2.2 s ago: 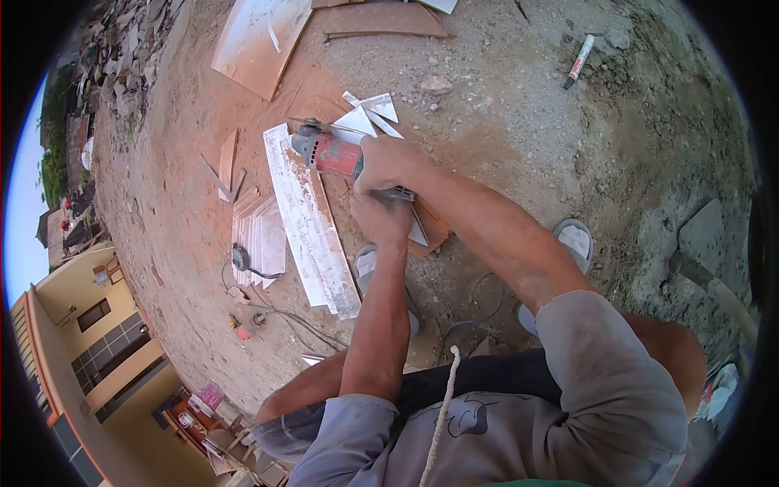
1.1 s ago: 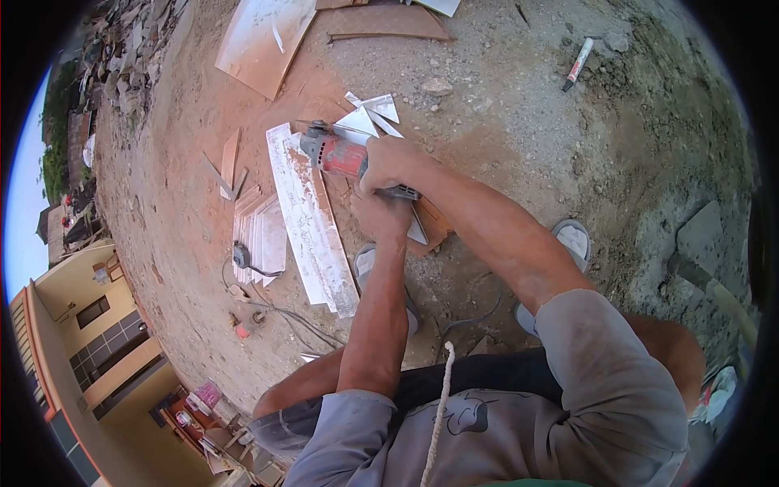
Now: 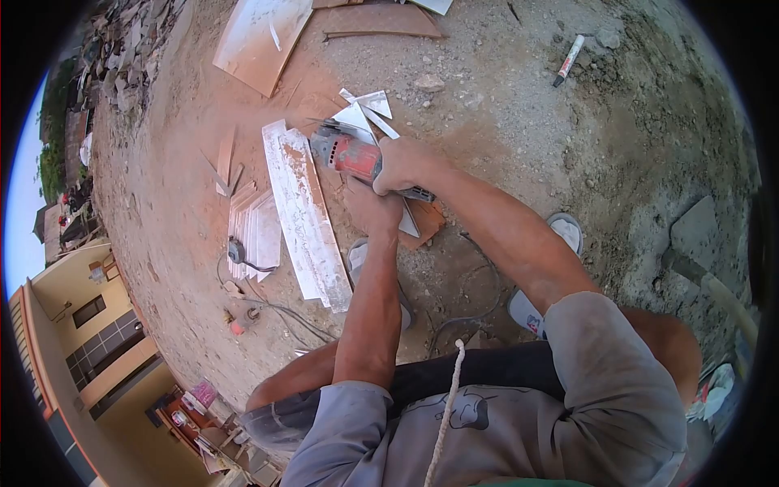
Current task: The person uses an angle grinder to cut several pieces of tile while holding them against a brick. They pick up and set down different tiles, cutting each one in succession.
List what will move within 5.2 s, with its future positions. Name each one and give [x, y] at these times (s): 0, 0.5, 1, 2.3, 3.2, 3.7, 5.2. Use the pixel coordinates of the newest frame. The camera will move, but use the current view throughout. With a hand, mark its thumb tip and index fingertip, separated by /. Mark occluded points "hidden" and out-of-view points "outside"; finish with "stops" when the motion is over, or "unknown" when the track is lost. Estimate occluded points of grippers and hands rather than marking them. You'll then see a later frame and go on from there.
red angle grinder: [358, 158] [366, 161] [373, 165] [398, 175] [346, 164] [341, 154] [350, 137]
white parallelogram tile: [374, 179] [375, 179] [376, 181] [373, 180] [323, 212] stops
white angle-cut tile: [351, 116] [351, 116] [351, 116] [351, 116] [351, 116] [371, 188] [381, 144]
left hand: [389, 185]/[357, 174] [395, 181]/[359, 176] [397, 182]/[359, 177] [394, 181]/[357, 177] [352, 205]/[320, 208] [398, 194]/[357, 180] [410, 188]/[363, 172]
right hand: [387, 190]/[394, 163] [395, 192]/[400, 162] [401, 196]/[406, 163] [425, 209]/[432, 173] [371, 194]/[378, 160] [368, 182]/[375, 151] [369, 169]/[386, 139]

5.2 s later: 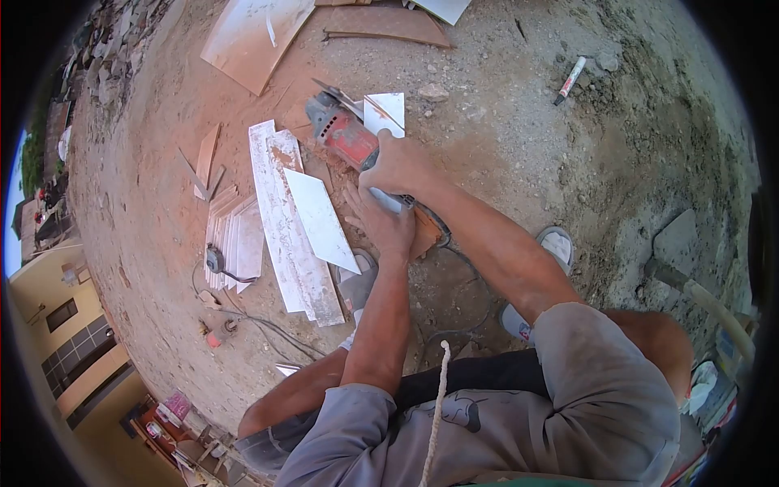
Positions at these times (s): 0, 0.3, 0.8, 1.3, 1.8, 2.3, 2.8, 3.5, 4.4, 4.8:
white angle-cut tile: [387, 152] [383, 146] [377, 147] [380, 168] stops
left hand: [407, 199]/[360, 181] [417, 195]/[371, 178] [406, 190]/[366, 178] [368, 182]/[359, 179] [368, 176]/[362, 173] stops
right hand: [372, 178]/[389, 147] [365, 192]/[380, 160] [368, 189]/[382, 158] [375, 176]/[390, 145] [376, 170]/[389, 141] [372, 170]/[388, 141] [374, 167]/[386, 142] [377, 168]/[389, 148] [378, 176]/[396, 146] [383, 177]/[399, 148]

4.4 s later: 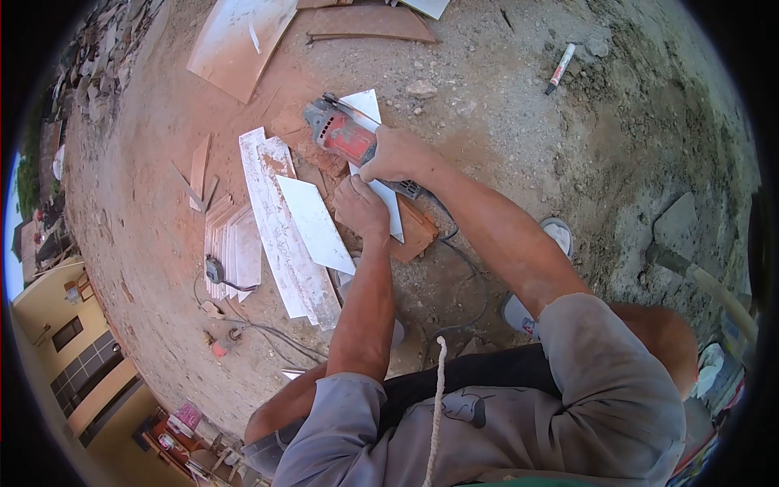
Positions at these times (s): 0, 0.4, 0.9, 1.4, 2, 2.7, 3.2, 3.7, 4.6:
red angle grinder: [351, 141] [356, 143] [360, 145] [366, 149] [372, 153] [378, 155] [380, 156] [384, 158] [394, 166]
right hand: [370, 178]/[386, 147] [375, 179]/[390, 148] [381, 181]/[396, 152] [387, 184]/[402, 154] [395, 189]/[407, 159] [402, 191]/[414, 162] [404, 191]/[414, 162] [408, 194]/[418, 163] [417, 202]/[428, 170]

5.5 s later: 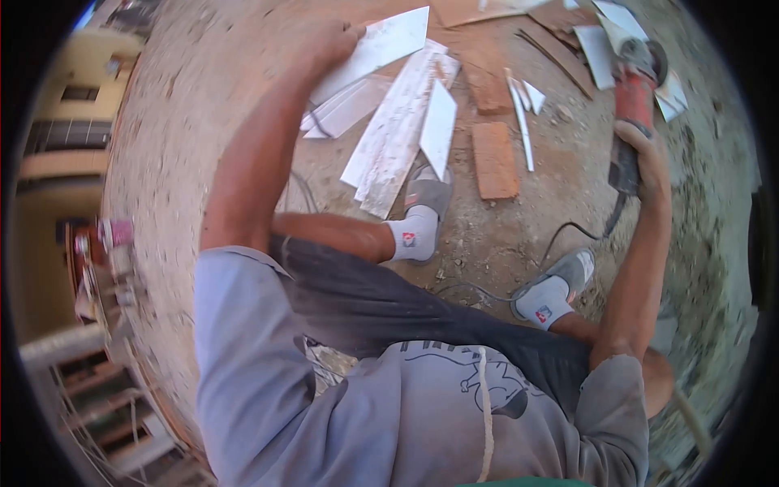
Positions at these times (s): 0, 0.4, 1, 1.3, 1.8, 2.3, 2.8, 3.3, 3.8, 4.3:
red angle grinder: [634, 107] [607, 116] [595, 140] [605, 151] [601, 158] [586, 145] [563, 132] [567, 132] [574, 131] [598, 132]
white parallelogram tile: [438, 128] [438, 128] [438, 128] [438, 128] [438, 128] [441, 111] [424, 98] [429, 88] [427, 81] [446, 25]
white angle-cut tile: [371, 51] [275, 198] [291, 263] [286, 262] [286, 267] [286, 267] [286, 267] [286, 267] [286, 267] hidden
long dusty white tile strip: [408, 136] [408, 136] [408, 136] [408, 136] [408, 136] [408, 136] [408, 136] [417, 125] [417, 125] [436, 82]
left hand: [362, 29]/[351, 39] [255, 196]/[257, 199] [279, 276]/[280, 278] [283, 271]/[278, 280] [414, 150]/[393, 129] [451, 142]/[439, 104] [435, 121]/[414, 88] [438, 111]/[417, 78] [437, 105]/[412, 73] [467, 23]/[438, 12]
right hand: [621, 123]/[622, 124] [593, 133]/[595, 137] [582, 158]/[585, 162] [591, 167]/[592, 171] [586, 172]/[592, 169] [574, 161]/[581, 159] [551, 143]/[559, 144] [554, 143]/[561, 144] [560, 144]/[568, 144] [583, 143]/[588, 146]

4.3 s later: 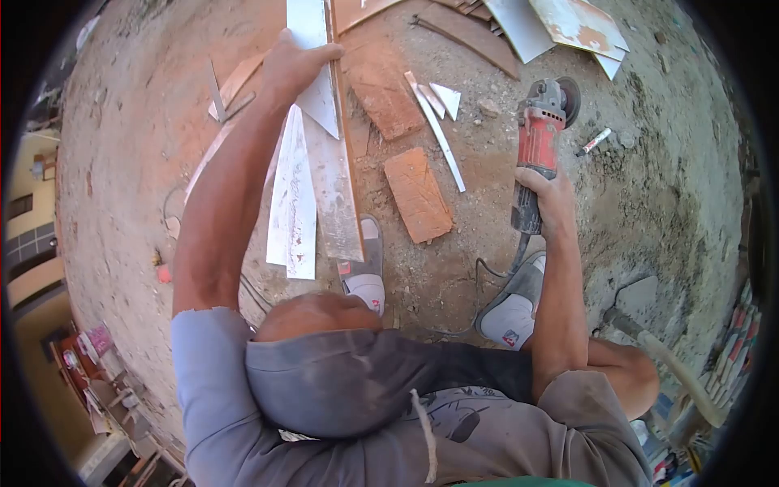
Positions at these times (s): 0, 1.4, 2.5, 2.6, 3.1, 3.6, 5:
red angle grinder: [538, 149] [565, 154] [557, 148] [558, 149] [550, 139] [535, 125] [516, 117]
white parallelogram tile: [312, 61] [404, 145] stops
long dusty white tile strip: [324, 131] [406, 191] stops
left hand: [337, 49]/[300, 42] [428, 148]/[377, 119] [426, 146]/[377, 116] [427, 147]/[378, 117] [427, 146]/[377, 115] [430, 147]/[377, 119] [426, 147]/[377, 124]
right hand: [520, 172]/[527, 166] [548, 176]/[551, 170] [541, 171]/[545, 166] [541, 171]/[544, 165] [533, 163]/[537, 156] [519, 151]/[524, 142] [504, 147]/[512, 136]

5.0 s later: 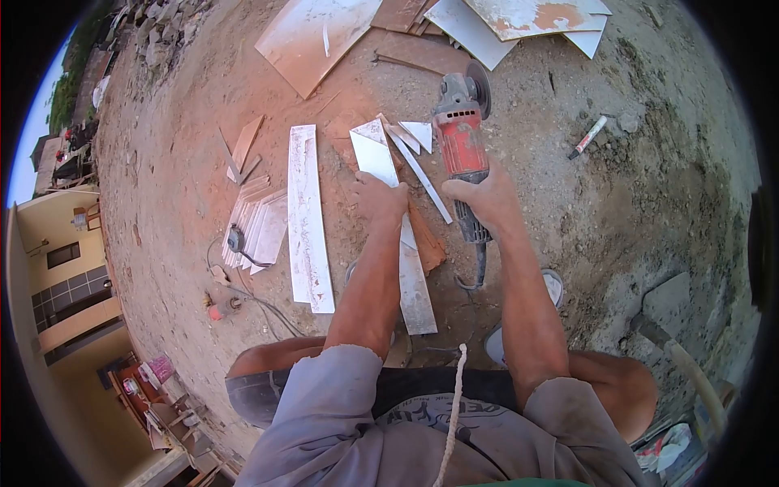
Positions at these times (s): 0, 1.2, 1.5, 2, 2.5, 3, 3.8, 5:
red angle grinder: [464, 147] [437, 147] [394, 144] [355, 154] [353, 154] [358, 152] [327, 190] [351, 158]
white parallelogram tile: [383, 186] [379, 183] [381, 186] [377, 189] [382, 185] [388, 206] [379, 182] [387, 205]
left hand: [403, 188]/[354, 176] [404, 187]/[354, 175] [401, 186]/[354, 173] [400, 186]/[383, 176] [387, 174]/[370, 169] [370, 188]/[376, 199] [378, 191]/[383, 188] [371, 189]/[379, 184]
right hand: [449, 187]/[469, 166] [434, 182]/[454, 158] [412, 180]/[425, 151] [381, 181]/[386, 158] [381, 187]/[388, 160] [379, 187]/[391, 157] [355, 219]/[360, 193] [373, 187]/[382, 164]

